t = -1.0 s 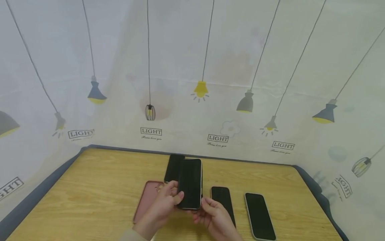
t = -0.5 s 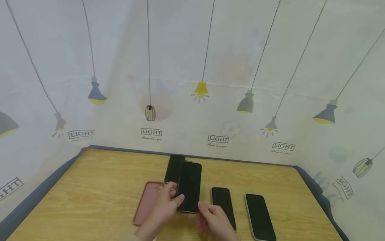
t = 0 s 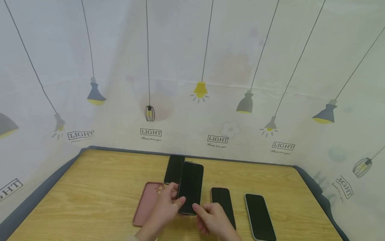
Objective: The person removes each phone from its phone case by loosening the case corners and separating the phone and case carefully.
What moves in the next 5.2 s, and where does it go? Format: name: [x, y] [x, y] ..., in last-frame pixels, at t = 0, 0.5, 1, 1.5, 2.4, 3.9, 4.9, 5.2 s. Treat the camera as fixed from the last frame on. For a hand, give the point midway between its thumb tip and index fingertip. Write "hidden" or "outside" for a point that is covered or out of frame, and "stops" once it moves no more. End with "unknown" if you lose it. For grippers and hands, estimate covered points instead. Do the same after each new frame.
silver-edged smartphone: [191, 188] [192, 188] [192, 188] [193, 189] [201, 185] [203, 174] [202, 172] [201, 170]
black phone case: [189, 189] [191, 189] [190, 189] [180, 190] [182, 195] [182, 200] stops
left hand: [186, 190] [188, 191] [187, 191] [183, 190] [179, 196] [177, 200] stops
right hand: [195, 208] [194, 208] [196, 205] [200, 205] [206, 200] [208, 185] [206, 182] [205, 181]

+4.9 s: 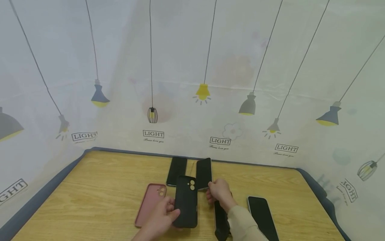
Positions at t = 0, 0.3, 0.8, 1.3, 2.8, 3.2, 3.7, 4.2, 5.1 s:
black phone case: [186, 202] [183, 202] [182, 202] [181, 204] [188, 215] [188, 215] [189, 211] stops
left hand: [181, 202] [180, 202] [181, 203] [180, 204] [180, 214] [179, 212] [190, 205] [208, 207] [223, 211]
right hand: [208, 183] [208, 183] [208, 185] [210, 182] [216, 186] [219, 188] [225, 189] [233, 190] [240, 192]

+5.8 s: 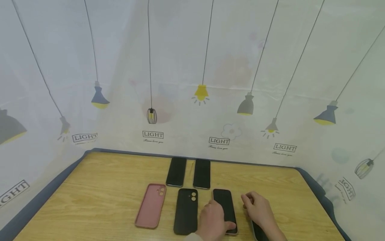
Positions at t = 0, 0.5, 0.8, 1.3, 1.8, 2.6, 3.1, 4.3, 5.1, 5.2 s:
black smartphone: [226, 210] [225, 208] [221, 207] [215, 202] [214, 206] [215, 207] [214, 206] [209, 198] [203, 188] [203, 188]
pink phone case: [226, 212] [224, 210] [221, 208] [214, 204] [214, 207] [215, 208] [214, 207] [209, 200] [203, 189] [203, 190]
left hand: [223, 211] [220, 209] [217, 208] [210, 204] [207, 207] [210, 209] [208, 207] [203, 200] [198, 190] [198, 190]
right hand: [241, 192] [240, 191] [237, 189] [231, 183] [224, 182] [227, 186] [228, 185] [218, 187] [210, 197] [210, 197]

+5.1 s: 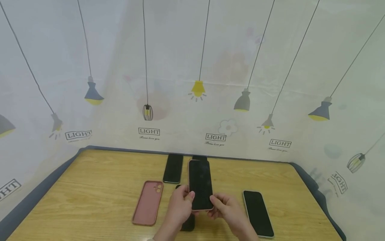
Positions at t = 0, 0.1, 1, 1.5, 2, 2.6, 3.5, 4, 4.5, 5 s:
black smartphone: [200, 185] [200, 185] [202, 184] [204, 184] [202, 186] [204, 188] [207, 190] [207, 190] [207, 189] [212, 187]
left hand: [195, 187] [195, 187] [197, 187] [198, 187] [196, 189] [198, 191] [201, 193] stops
right hand: [208, 194] [208, 194] [211, 192] [212, 193] [213, 195] [212, 205] [213, 208] [211, 207] [215, 203] [221, 198]

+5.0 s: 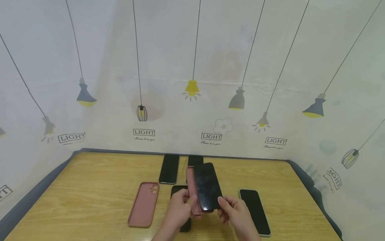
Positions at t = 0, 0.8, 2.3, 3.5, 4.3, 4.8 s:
black smartphone: [208, 187] [218, 177] [223, 177] [220, 172] stops
pink phone case: [192, 189] [200, 191] [206, 199] [207, 201] stops
left hand: [197, 192] [197, 192] [202, 202] [202, 204] stops
right hand: [217, 197] [225, 187] [229, 185] [225, 184] [225, 186] [229, 189]

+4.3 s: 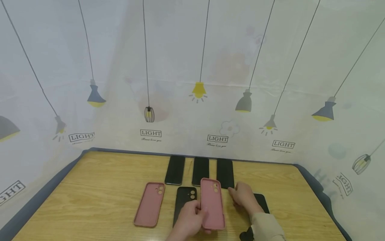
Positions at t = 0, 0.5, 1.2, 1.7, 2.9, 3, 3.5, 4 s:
pink phone case: [212, 204] [214, 206] [218, 211] [218, 211] [216, 203] stops
smartphone in white case: [261, 203] [261, 203] [261, 203] [261, 203] [261, 203] [261, 203] [260, 217] [259, 216]
left hand: [207, 206] [209, 208] [213, 210] [212, 212] [224, 209] [224, 209] [228, 215] [227, 211]
right hand: [231, 188] [235, 191] [244, 197] [245, 196] [259, 202] [260, 204] [259, 211] [259, 208]

